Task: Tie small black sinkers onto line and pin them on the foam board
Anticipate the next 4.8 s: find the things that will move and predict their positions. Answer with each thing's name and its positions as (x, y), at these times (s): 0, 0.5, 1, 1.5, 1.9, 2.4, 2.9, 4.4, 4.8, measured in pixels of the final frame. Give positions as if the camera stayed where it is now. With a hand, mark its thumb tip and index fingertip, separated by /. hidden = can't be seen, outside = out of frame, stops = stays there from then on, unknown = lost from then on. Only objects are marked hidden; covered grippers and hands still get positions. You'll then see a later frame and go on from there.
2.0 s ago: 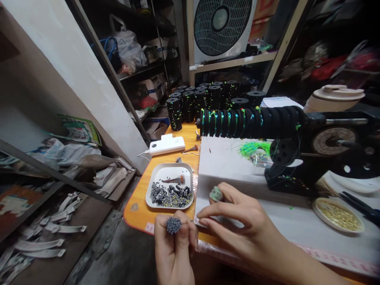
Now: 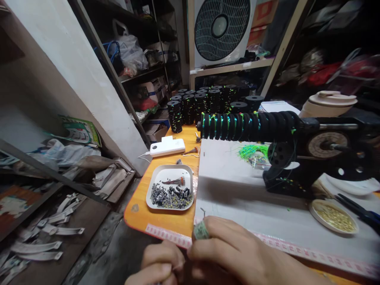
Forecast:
gray bead bundle on wires: hidden hidden (172, 179) (172, 171) (180, 189) (178, 201) (182, 202) (179, 225) (158, 220)
right hand: (200, 258)/(192, 256) (211, 220)/(201, 223) (213, 218)/(208, 227) (211, 206)/(206, 212) (212, 215)/(203, 216) (215, 224)/(223, 234) (212, 223)/(220, 234) (200, 227)/(199, 232) (197, 195)/(189, 197)

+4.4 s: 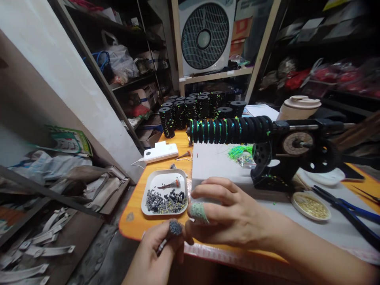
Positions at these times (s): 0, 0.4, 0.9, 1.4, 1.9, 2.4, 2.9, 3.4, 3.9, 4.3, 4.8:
gray bead bundle on wires: (175, 228) (153, 224) (157, 220) (170, 232) (179, 205) (181, 207) (167, 211) (172, 211) (130, 236) (168, 201) (143, 234)
small black sinker: hidden hidden (192, 175) (191, 164) stops
left hand: (185, 228)/(186, 251) (170, 221)/(179, 228) (173, 225)/(179, 240) (181, 223)/(183, 237) (183, 209)/(190, 213) (192, 208)/(188, 202) (180, 212)/(183, 223) (184, 212)/(185, 220) (151, 223)/(163, 232) (188, 209)/(185, 203) (163, 233)/(166, 233)
right hand: (194, 228)/(193, 232) (190, 197)/(183, 200) (198, 172)/(191, 173) (186, 239)/(185, 231) (199, 202)/(195, 210) (199, 204)/(195, 213) (197, 215)/(192, 221) (196, 219)/(189, 219) (205, 206)/(202, 213) (198, 207)/(194, 213) (198, 169)/(190, 172)

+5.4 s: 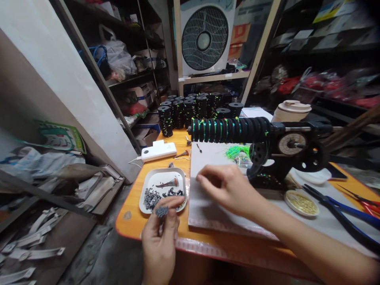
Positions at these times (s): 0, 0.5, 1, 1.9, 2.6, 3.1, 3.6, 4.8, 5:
gray bead bundle on wires: (162, 211) (180, 223) (172, 178) (182, 210) (167, 218) (167, 218) (177, 219) (162, 177) (180, 181)
orange bead bundle on wires: (175, 183) (175, 183) (176, 182) (193, 208) (179, 216) (179, 216) (188, 214) (175, 175) (179, 179)
left hand: (176, 207)/(179, 200) (194, 222)/(195, 235) (173, 181)/(174, 184) (200, 208)/(196, 206) (182, 217)/(182, 222) (182, 214)/(182, 220) (191, 213)/(191, 215) (178, 178)/(173, 175) (178, 185)/(187, 193)
right hand: (199, 178)/(199, 187) (202, 227)/(188, 208) (205, 220)/(200, 222) (204, 206)/(203, 212) (209, 206)/(200, 211) (210, 206)/(201, 211) (204, 211)/(198, 217) (207, 198)/(203, 203) (208, 192)/(205, 196)

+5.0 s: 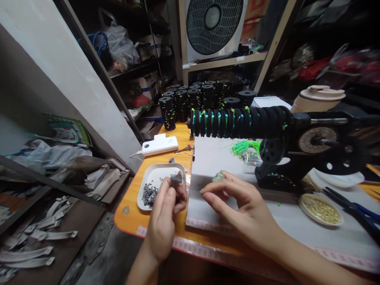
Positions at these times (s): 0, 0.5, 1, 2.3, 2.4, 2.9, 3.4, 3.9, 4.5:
gray bead bundle on wires: (176, 180) (194, 199) (168, 202) (117, 194) (135, 184) (161, 182) hidden hidden (164, 222)
left hand: (173, 184)/(184, 192) (201, 205)/(197, 196) (180, 206)/(182, 210) (128, 192)/(133, 193) (139, 189)/(141, 194) (161, 193)/(162, 198) (197, 206)/(189, 223) (196, 207)/(189, 224) (187, 220)/(189, 218)
right hand: (206, 194)/(202, 198) (206, 204)/(206, 212) (206, 207)/(196, 209) (206, 217)/(200, 223) (206, 218)/(202, 225) (205, 212)/(198, 219) (210, 216)/(213, 223) (210, 217)/(211, 224) (200, 214)/(197, 221)

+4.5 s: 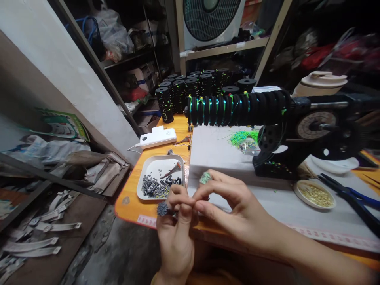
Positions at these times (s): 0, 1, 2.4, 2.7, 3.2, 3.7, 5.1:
gray bead bundle on wires: (163, 209) hidden (167, 192) (169, 192) (170, 193) (145, 191) (179, 197)
orange bead bundle on wires: (178, 166) (178, 166) (178, 166) (178, 166) (178, 166) (178, 166) (190, 193)
right hand: (198, 200)/(195, 207) (188, 235)/(179, 234) (202, 194)/(191, 197) (201, 198)/(189, 199) (200, 199)/(188, 201) (201, 198)/(196, 201) (199, 192)/(196, 195)

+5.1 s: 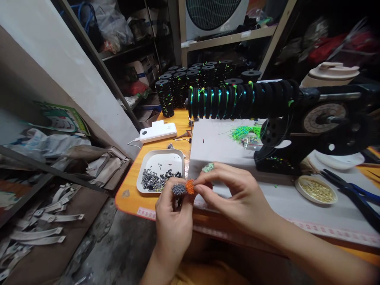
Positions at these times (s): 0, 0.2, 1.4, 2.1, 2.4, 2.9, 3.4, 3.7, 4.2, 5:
gray bead bundle on wires: (179, 190) (174, 183) (164, 202) (162, 188) (157, 201) (160, 236) (163, 237) (170, 229) (157, 163) (189, 182)
orange bead bundle on wires: (189, 187) (186, 185) (175, 201) (169, 191) (167, 201) (171, 224) (173, 224) (179, 219) (165, 163) (179, 158)
left hand: (193, 187)/(192, 188) (194, 185)/(190, 184) (185, 197)/(188, 201) (182, 189)/(182, 198) (177, 195)/(178, 200) (172, 211)/(174, 208) (172, 212)/(176, 209) (178, 212)/(182, 207) (164, 167)/(165, 170) (193, 186)/(200, 177)
right hand: (199, 186)/(196, 188) (201, 186)/(201, 190) (198, 192)/(197, 197) (198, 190)/(196, 197) (198, 195)/(191, 201) (201, 200)/(192, 205) (198, 202)/(189, 206) (196, 202)/(188, 207) (205, 188)/(202, 194) (199, 182)/(194, 184)

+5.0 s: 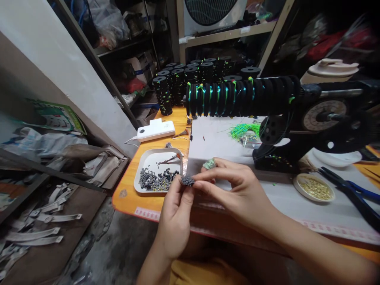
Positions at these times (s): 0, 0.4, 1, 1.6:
gray bead bundle on wires: (187, 181) (175, 182) (171, 212) (172, 213)
left hand: (192, 186)/(198, 177) (184, 184)/(186, 187) (178, 202)/(181, 201) (179, 202)/(182, 201)
right hand: (197, 182)/(193, 184) (200, 184)/(196, 188) (197, 198)/(189, 200) (195, 198)/(189, 201)

